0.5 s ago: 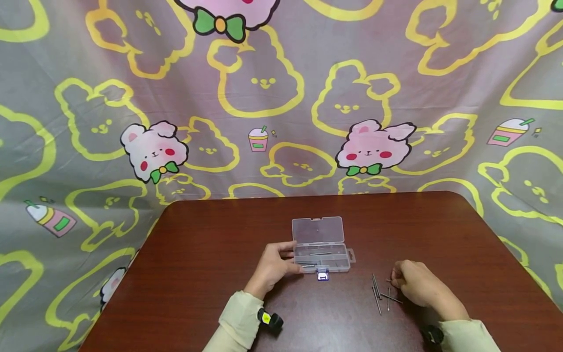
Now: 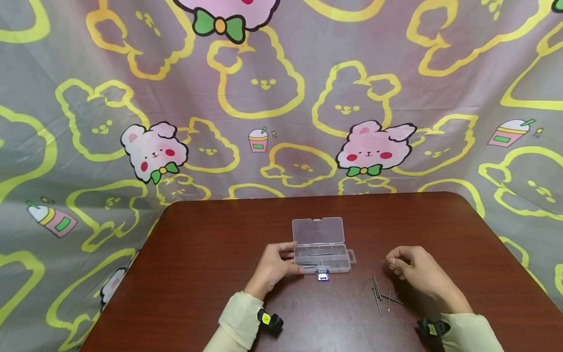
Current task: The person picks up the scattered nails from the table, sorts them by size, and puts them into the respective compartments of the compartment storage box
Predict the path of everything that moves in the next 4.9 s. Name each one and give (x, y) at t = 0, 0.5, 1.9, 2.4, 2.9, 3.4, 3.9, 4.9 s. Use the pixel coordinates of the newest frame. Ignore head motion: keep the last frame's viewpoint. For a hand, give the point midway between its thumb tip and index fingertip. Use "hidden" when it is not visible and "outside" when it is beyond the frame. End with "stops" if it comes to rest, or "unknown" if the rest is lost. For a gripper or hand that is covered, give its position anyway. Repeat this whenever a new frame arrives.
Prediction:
small silver nail: (384, 261) (370, 255) (338, 260) hidden hidden hidden hidden hidden
right hand: (388, 264) (374, 257) (343, 259) (345, 260) (365, 268) (378, 277) (392, 288) (404, 299)

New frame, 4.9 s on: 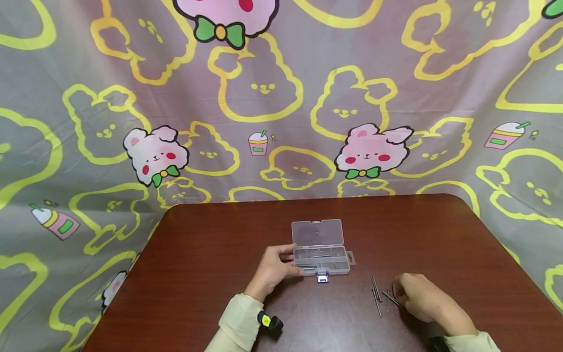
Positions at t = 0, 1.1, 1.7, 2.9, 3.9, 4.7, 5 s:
small silver nail: (392, 288) (391, 279) (374, 269) (341, 261) (339, 263) hidden hidden
right hand: (403, 300) (396, 282) (379, 269) (346, 260) (344, 260) (366, 271) (373, 279)

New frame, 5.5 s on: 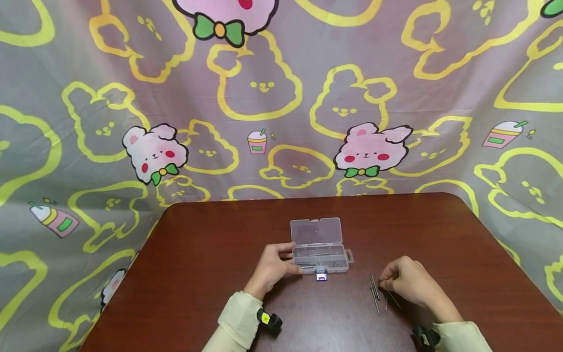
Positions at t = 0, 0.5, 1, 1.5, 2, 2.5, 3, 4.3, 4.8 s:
medium silver nail: (386, 299) (385, 299) (389, 299) (383, 284) (373, 267) (360, 259) (348, 256) (332, 254) (319, 256)
right hand: (382, 286) (384, 290) (386, 287) (382, 272) (378, 262) (367, 259) (356, 256) (337, 252) (327, 256)

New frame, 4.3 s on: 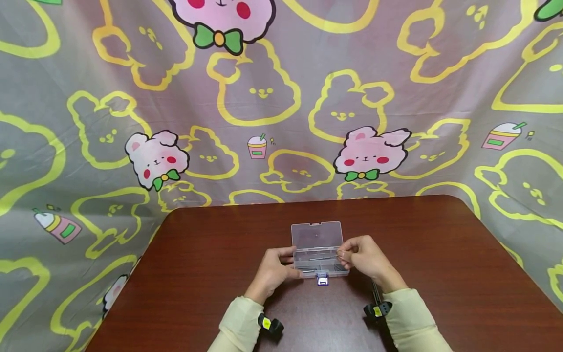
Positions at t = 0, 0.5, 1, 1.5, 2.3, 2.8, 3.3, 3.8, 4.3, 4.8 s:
medium silver nail: (333, 257) (319, 260) (309, 266) (308, 269) hidden hidden hidden hidden hidden hidden
medium silver nail: (392, 303) (392, 303) (392, 303) (392, 303) (392, 303) (392, 303) (392, 303) (390, 302) (385, 292) (376, 276)
right hand: (338, 256) (327, 259) (315, 263) (315, 262) (348, 267) (364, 273) (379, 281) (386, 292) (388, 281) (380, 272)

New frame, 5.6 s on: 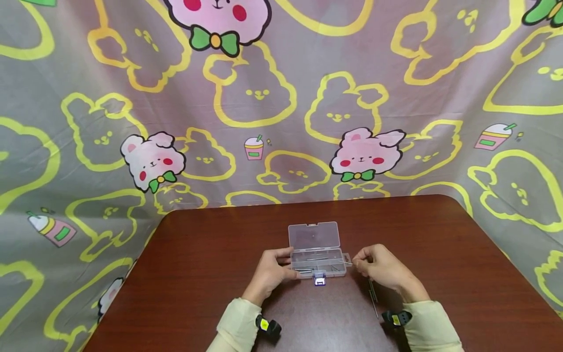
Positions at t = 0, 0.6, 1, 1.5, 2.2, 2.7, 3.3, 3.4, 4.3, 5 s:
medium silver nail: (347, 265) (336, 263) (324, 262) (314, 266) (305, 268) (304, 271) hidden hidden hidden hidden
right hand: (355, 266) (342, 262) (332, 261) (322, 264) (314, 266) (314, 264) (341, 269) (344, 270) (371, 279) (371, 280)

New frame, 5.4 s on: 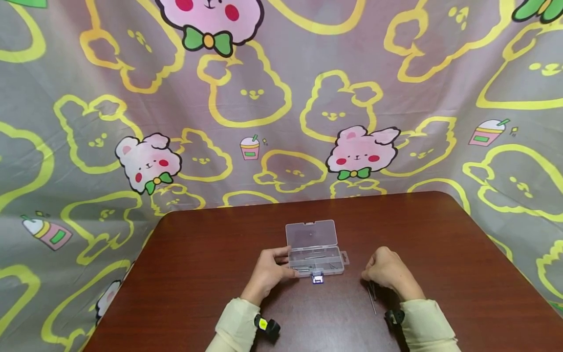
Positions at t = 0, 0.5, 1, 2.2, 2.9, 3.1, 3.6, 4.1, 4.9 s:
long silver nail: (369, 288) (372, 288) hidden (366, 274) (342, 262) (336, 262) (329, 257) (322, 254) (317, 255)
right hand: (368, 278) (372, 278) (369, 274) (373, 264) (355, 261) (351, 261) (345, 256) (336, 251) (330, 248)

